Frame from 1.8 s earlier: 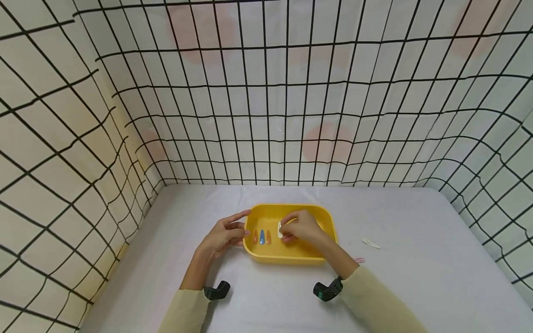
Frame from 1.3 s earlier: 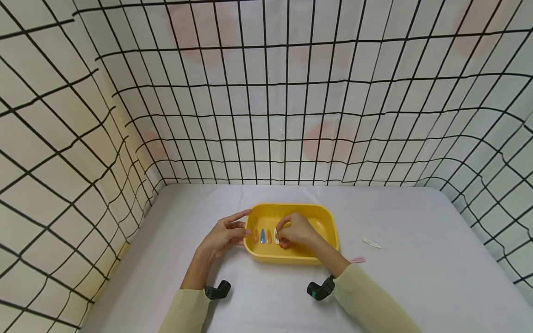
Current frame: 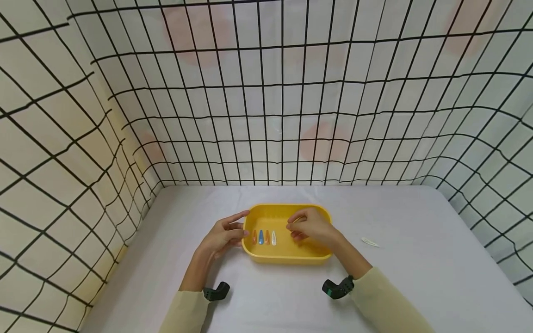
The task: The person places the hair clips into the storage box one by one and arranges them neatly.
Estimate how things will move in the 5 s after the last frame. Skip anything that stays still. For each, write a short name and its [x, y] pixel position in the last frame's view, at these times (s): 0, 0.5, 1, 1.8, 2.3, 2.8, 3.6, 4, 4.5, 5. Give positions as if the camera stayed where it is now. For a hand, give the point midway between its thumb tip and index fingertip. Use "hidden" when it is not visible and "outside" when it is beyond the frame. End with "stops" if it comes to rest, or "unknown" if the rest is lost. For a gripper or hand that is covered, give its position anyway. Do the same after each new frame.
white hair clip: [370, 242] [370, 242] [370, 242] [370, 242] [370, 242] [365, 235] hidden hidden [367, 234] [361, 232]
right hand: [291, 225] [309, 217] [333, 215] [367, 230] [372, 236] [372, 231] [364, 236] [371, 236] [371, 236] [364, 233]

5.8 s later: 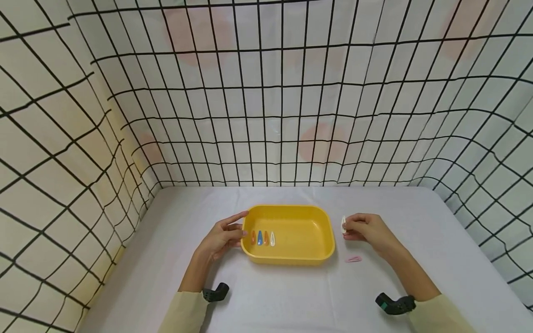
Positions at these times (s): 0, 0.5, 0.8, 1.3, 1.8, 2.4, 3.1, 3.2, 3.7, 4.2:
white hair clip: [344, 225] [329, 221] [317, 220] [298, 223] [286, 228] [279, 236] stops
right hand: [346, 223] [332, 221] [320, 220] [302, 224] [290, 229] [283, 236] [283, 238] [283, 237] [284, 233] [297, 223]

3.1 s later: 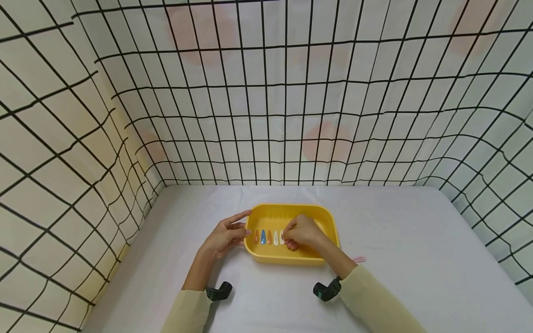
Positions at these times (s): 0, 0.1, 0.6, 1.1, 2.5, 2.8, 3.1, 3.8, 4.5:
pink hair clip: [358, 260] [358, 260] [358, 260] [358, 260] [358, 260] [358, 260] [357, 259] [361, 249] [359, 231]
right hand: [286, 237] [286, 237] [287, 232] [300, 223] [357, 250] [358, 255] [358, 256] [362, 247] [360, 226]

